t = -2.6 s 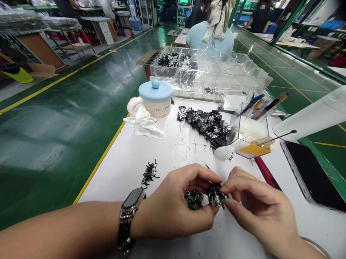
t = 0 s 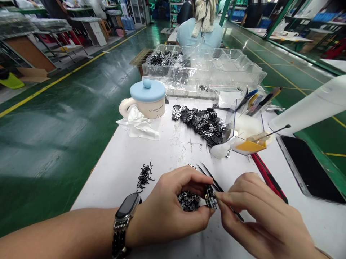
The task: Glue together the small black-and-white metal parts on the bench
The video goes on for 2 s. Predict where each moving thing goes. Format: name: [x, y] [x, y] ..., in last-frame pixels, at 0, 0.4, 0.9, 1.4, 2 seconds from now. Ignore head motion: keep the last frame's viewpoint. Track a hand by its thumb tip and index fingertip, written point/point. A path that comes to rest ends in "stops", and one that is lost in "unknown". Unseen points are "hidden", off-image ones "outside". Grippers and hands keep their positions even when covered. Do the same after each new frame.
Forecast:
left hand: [208, 209]/[215, 184] [205, 210]/[216, 187] [216, 215]/[217, 188] [219, 219]/[213, 187] [216, 216]/[211, 186]
right hand: [223, 201]/[220, 205] [219, 209]/[222, 214] [225, 202]/[229, 216] [219, 196]/[224, 208] [225, 199]/[226, 211]

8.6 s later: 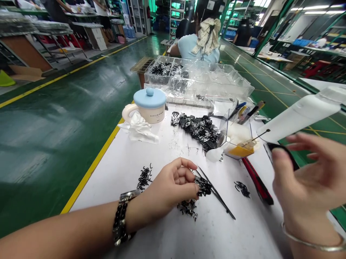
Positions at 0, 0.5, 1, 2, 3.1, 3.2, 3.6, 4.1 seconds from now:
black-and-white metal assembly: [203, 186] [205, 188] [208, 192] [208, 194] [213, 190] [214, 192] [167, 138] [151, 123]
left hand: [202, 189]/[196, 172] [205, 190]/[196, 170] [212, 192]/[199, 172] [214, 193]/[197, 174] [210, 191]/[212, 182] [212, 193]/[212, 182] [166, 140]/[170, 132] [150, 123]/[151, 121]
right hand: [270, 154]/[296, 135] [205, 194]/[205, 178] [206, 194]/[208, 183] [206, 195]/[208, 183] [212, 196]/[208, 177] [214, 200]/[209, 178] [194, 184]/[189, 180] [150, 183]/[151, 181]

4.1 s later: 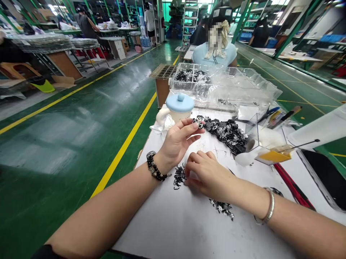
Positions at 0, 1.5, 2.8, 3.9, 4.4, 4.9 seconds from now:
black-and-white metal assembly: [198, 124] [262, 193] [264, 202] [267, 215] [271, 219] [274, 219]
small curved black piece: hidden [272, 187] [267, 195] hidden hidden hidden
left hand: [199, 124]/[197, 122] [268, 203]/[260, 185] [269, 213]/[259, 192] [276, 249]/[260, 208] [277, 233]/[265, 208] [284, 234]/[266, 212]
right hand: [187, 179]/[188, 177] [270, 186]/[277, 189] [269, 198]/[274, 200] [271, 218]/[261, 211] [276, 220]/[274, 214] [280, 223]/[276, 217]

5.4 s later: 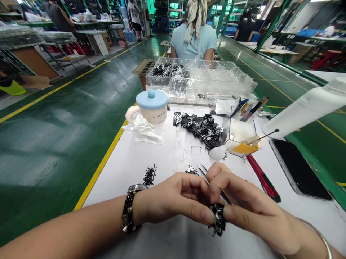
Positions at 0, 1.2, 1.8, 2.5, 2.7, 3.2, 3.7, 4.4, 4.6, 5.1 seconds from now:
black-and-white metal assembly: [218, 218] [206, 178] [207, 180] [207, 182] [209, 182] [206, 179] [207, 182] [207, 181] [209, 180] [213, 192]
small curved black piece: hidden hidden [240, 180] [219, 182] [218, 183] hidden hidden hidden hidden hidden
left hand: [217, 227]/[214, 207] [204, 179]/[210, 167] [207, 182]/[210, 170] [210, 187]/[207, 175] [210, 187]/[208, 175] [211, 184]/[206, 175] [212, 187]/[209, 176] [210, 184]/[207, 175] [207, 183]/[208, 172] [199, 191]/[223, 186]
right hand: [221, 209]/[218, 208] [263, 194]/[262, 190] [244, 186]/[245, 189] [221, 182]/[221, 182] [220, 184]/[222, 185] [218, 184]/[215, 183] [221, 183]/[218, 186] [223, 189]/[215, 188] [221, 188]/[221, 160] [217, 196]/[213, 184]

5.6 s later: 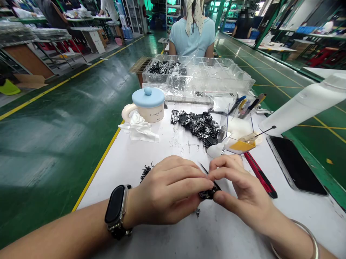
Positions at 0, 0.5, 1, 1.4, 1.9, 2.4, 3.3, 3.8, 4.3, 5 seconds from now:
black-and-white metal assembly: [208, 192] [204, 190] [207, 192] [203, 181] [203, 179] [203, 182] [205, 191] [205, 191] [205, 189] [204, 188]
white glue bottle: [216, 150] [216, 150] [216, 150] [216, 150] [216, 150] [224, 152] [277, 190] [276, 191] [281, 201] hidden
left hand: [198, 191]/[216, 190] [200, 196]/[208, 188] [210, 197]/[206, 189] [208, 185]/[198, 177] [209, 182]/[197, 175] [206, 185]/[198, 177] [205, 195]/[200, 187] [206, 195]/[201, 186] [204, 193]/[199, 185] [206, 190]/[199, 184]
right hand: [211, 193]/[208, 185] [208, 193]/[207, 184] [208, 183]/[212, 190] [203, 190]/[206, 179] [218, 182]/[220, 165] [218, 154]/[232, 158] [262, 188]/[274, 189] [260, 191]/[270, 193] [280, 198]/[277, 199] unknown

